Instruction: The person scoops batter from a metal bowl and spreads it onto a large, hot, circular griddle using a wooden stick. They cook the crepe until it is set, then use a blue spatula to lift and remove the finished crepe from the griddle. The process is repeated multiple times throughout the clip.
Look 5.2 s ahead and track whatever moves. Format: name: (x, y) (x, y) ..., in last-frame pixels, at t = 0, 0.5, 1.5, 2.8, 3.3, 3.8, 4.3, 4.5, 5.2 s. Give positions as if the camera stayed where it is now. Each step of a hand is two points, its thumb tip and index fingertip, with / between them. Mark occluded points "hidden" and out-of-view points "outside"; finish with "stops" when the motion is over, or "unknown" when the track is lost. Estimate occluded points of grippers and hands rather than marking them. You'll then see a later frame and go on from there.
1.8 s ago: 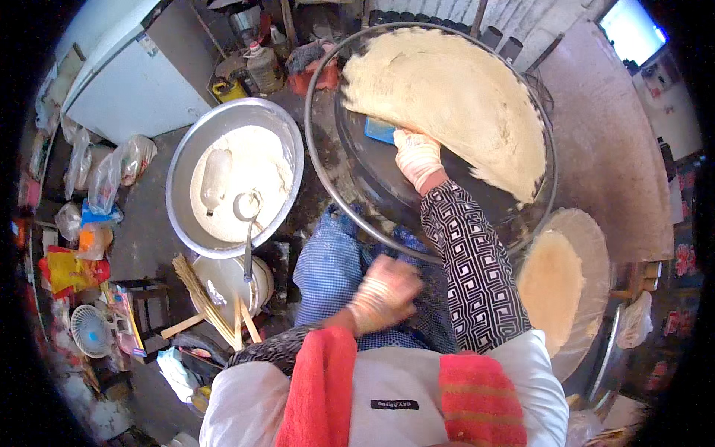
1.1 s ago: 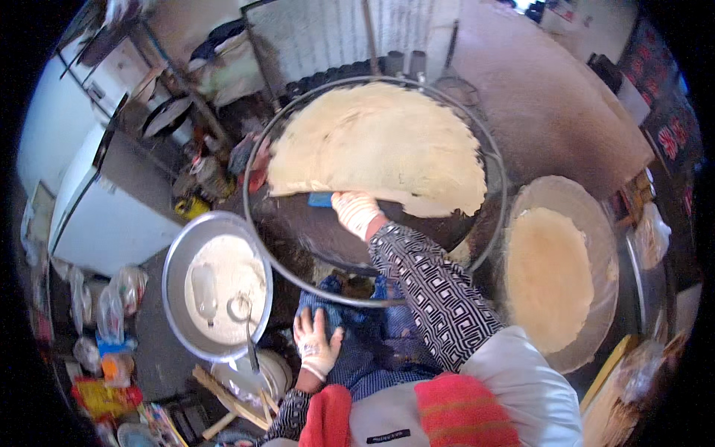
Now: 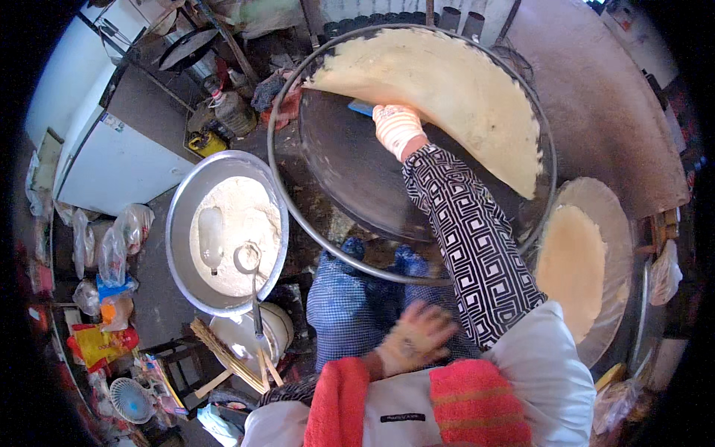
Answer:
large thin crepe: (447, 89) (458, 105) (449, 129) (430, 161) (436, 182) (602, 275) (585, 299) (575, 290) (568, 290)
blue spatula: (362, 108) (370, 99) (532, 252) (526, 401) stops
round black rotating griddle with ring rail: (416, 140) (416, 140) (416, 140) (416, 140) (416, 140) (428, 127) (418, 140) (421, 138) (431, 143)
left hand: (445, 350)/(451, 323) (375, 334)/(363, 305) (375, 339)/(370, 313) (389, 190)/(370, 158) (422, 263)/(410, 224) (364, 260)/(358, 245) (431, 296)/(414, 277) (406, 291)/(392, 271) (383, 280)/(374, 269)
right hand: (382, 116)/(382, 114) (387, 111)/(386, 107) (532, 261)/(532, 255) (503, 334)/(497, 328) (501, 239)/(492, 232) (683, 253)/(682, 261) (570, 291)/(571, 292) (523, 310)/(529, 308) (549, 299)/(550, 297)

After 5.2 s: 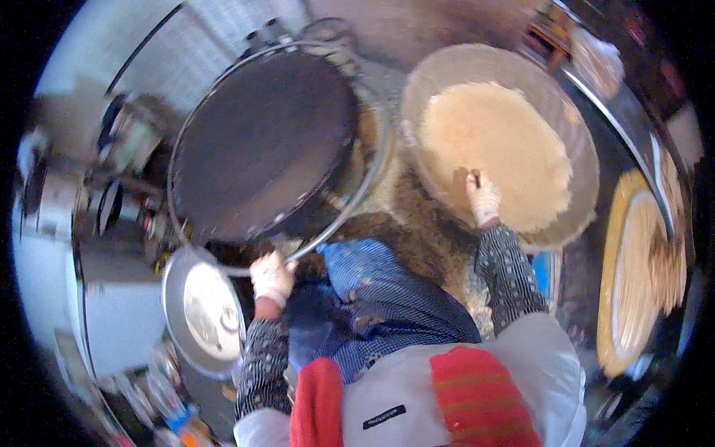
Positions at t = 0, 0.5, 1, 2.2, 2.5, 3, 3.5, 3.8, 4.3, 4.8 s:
long curved wooden spreading stick: (284, 391) (284, 391) (269, 393) (239, 370) (258, 379) (265, 381) (269, 388) (272, 389) (271, 379) (266, 385)
straw brush: (227, 392) (227, 392) (227, 392) (236, 394) (248, 399) (255, 396) (267, 404) (267, 400) (272, 414) (272, 407)
round black rotating griddle with ring rail: (270, 148) (254, 169) stops
left hand: (294, 265)/(282, 261) (371, 345)/(361, 344) (314, 404)/(311, 402) (275, 395)/(251, 384) (282, 397)/(261, 388) (289, 397)/(268, 385) (299, 402)/(276, 392) (293, 397)/(271, 389) (289, 405)/(264, 403) (288, 400)/(265, 393)
right hand: (468, 176)/(473, 173) (324, 284)/(318, 278) (271, 387)/(281, 389) (283, 363)/(276, 358) (298, 373)/(298, 366) (299, 377)/(303, 371) (294, 384)/(299, 379) (291, 392)/(298, 388) (280, 383)/(291, 377) (283, 388)/(288, 383)

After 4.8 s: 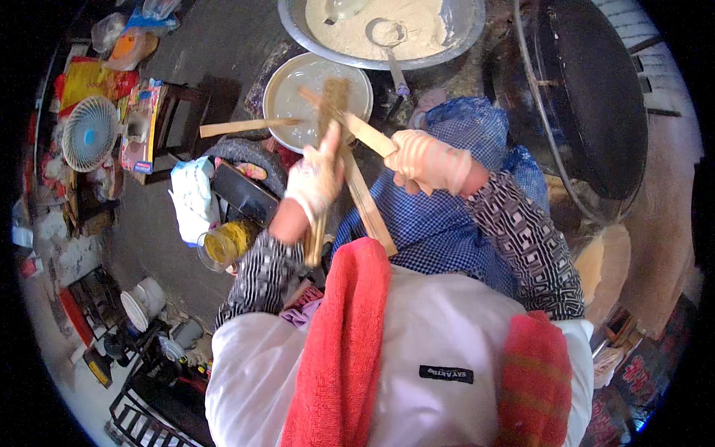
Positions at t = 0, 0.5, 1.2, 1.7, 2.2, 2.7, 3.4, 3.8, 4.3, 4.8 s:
long curved wooden spreading stick: (357, 126) (374, 121) (439, 75) (585, 89) (640, 181) (594, 173) (591, 176) (572, 128) (601, 218) (621, 99)
straw brush: (326, 151) (303, 158) (287, 127) (284, 95) stops
metal ladle with blue handle: (392, 56) (392, 56) (392, 56) (392, 56) (392, 53) outside (432, 50) (408, 73) (400, 44) (422, 49)
left hand: (339, 164)/(333, 125) (316, 161)/(307, 123) (287, 115)/(265, 90) (341, 68)/(337, 68) (396, 75)/(396, 82) (389, 20)/(386, 10) (421, 82)/(417, 70) (382, 93)/(390, 87) (359, 58)/(364, 70) (381, 55)/(380, 69)
right hand: (381, 162)/(389, 165) (431, 156)/(437, 147) (477, 172)/(494, 171) (548, 125)/(550, 133) (589, 210)/(590, 211) (533, 232)/(533, 235) (539, 223)/(534, 223) (527, 212)/(522, 214) (558, 235)/(552, 238) (558, 163)/(558, 168)

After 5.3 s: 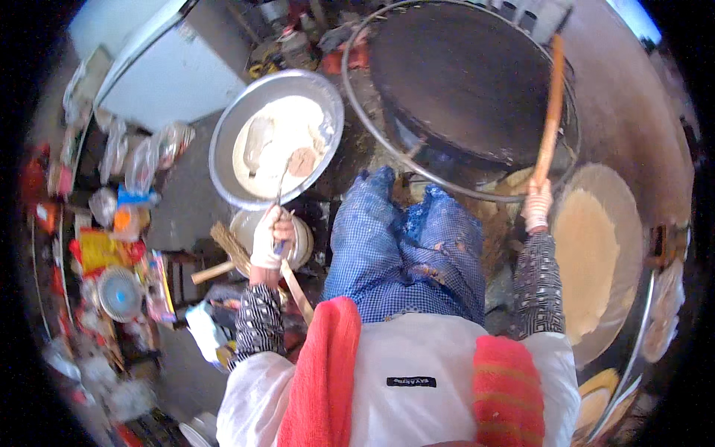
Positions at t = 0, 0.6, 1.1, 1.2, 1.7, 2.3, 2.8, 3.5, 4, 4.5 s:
long curved wooden spreading stick: (552, 112) (507, 118) (531, 120) (537, 123) (543, 122) (487, 140) (466, 131) (506, 131) (499, 119) (525, 125)
metal ladle with blue handle: (281, 184) (270, 194) (393, 98) (432, 95) (465, 119) (276, 159) (279, 202) stops
round black rotating griddle with ring rail: (460, 87) (460, 87) (460, 87) (460, 87) (460, 87) (460, 87) (460, 87) (468, 102) (466, 102) (472, 99)
left hand: (277, 209)/(276, 208) (266, 212)/(269, 216) (362, 173)/(356, 137) (385, 165)/(392, 130) (386, 145)/(418, 131) (289, 202)/(273, 183) (343, 190)/(337, 166) (447, 193)/(450, 172) (439, 187)/(441, 166) (426, 178)/(425, 159)
right hand: (534, 178)/(538, 181) (466, 178)/(465, 180) (495, 174)/(498, 182) (502, 174)/(505, 182) (507, 174)/(511, 183) (510, 215)/(508, 218) (492, 207)/(497, 211) (519, 189)/(527, 193) (526, 189)/(533, 193) (537, 188)/(544, 191)

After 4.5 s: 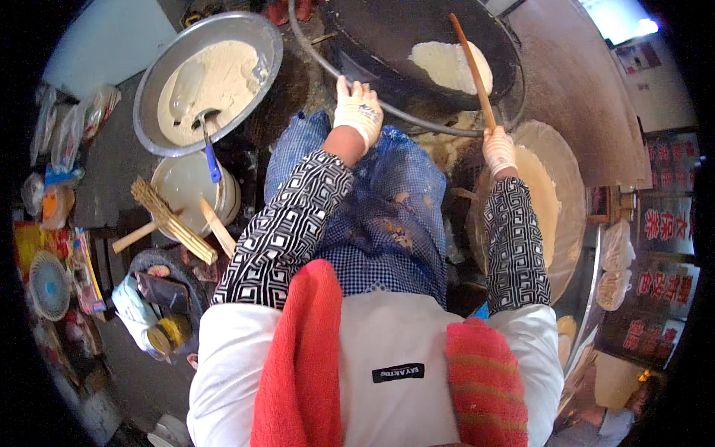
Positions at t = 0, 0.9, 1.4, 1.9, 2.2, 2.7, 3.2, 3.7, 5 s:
long curved wooden spreading stick: (475, 72) (473, 64) (468, 63) (453, 57) (465, 63) (476, 71) (469, 90) (455, 63) (436, 77)
round black rotating griddle with ring rail: (419, 47) (420, 32) (417, 33) (416, 34) (416, 44) (422, 54) (434, 69) (414, 43) (419, 35)
left hand: (370, 109)/(369, 92) (390, 121)/(391, 101) (362, 109)/(364, 89) (358, 105)/(354, 83) (373, 112)/(373, 93) (342, 90)/(343, 73) (374, 115)/(377, 94) (347, 102)/(345, 81) (339, 102)/(332, 78)
right hand: (485, 131)/(492, 136) (480, 123)/(487, 128) (483, 123)/(489, 128) (475, 128)/(483, 132) (485, 127)/(492, 134) (488, 127)/(494, 133) (484, 131)/(492, 136) (474, 127)/(482, 133) (470, 139)/(476, 142)

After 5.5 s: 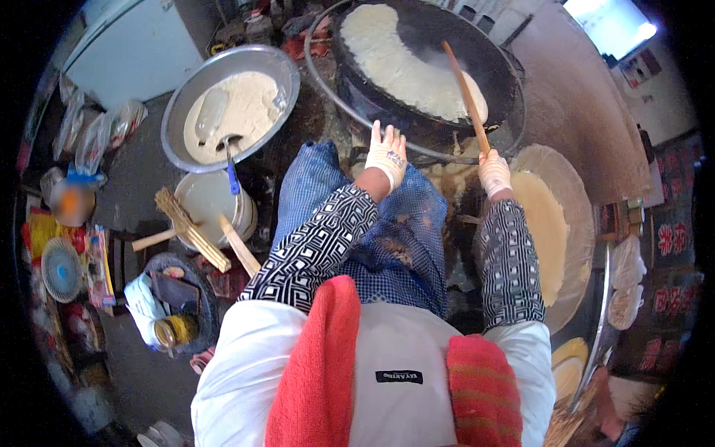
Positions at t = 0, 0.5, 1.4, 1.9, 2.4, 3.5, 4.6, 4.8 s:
long curved wooden spreading stick: (467, 97) (474, 105) (459, 95) (451, 91) (475, 97) (452, 100) (476, 104) (475, 109)
round black rotating griddle with ring rail: (425, 67) (422, 88) (410, 77) (414, 81) (419, 71) (416, 66) (427, 99) (425, 99)
left hand: (398, 156)/(399, 134) (370, 142)/(373, 119) (396, 154)/(397, 133) (372, 144)/(376, 126) (349, 126)/(349, 109) (375, 146)/(376, 128) (384, 145)/(387, 126) (373, 141)/(376, 120)

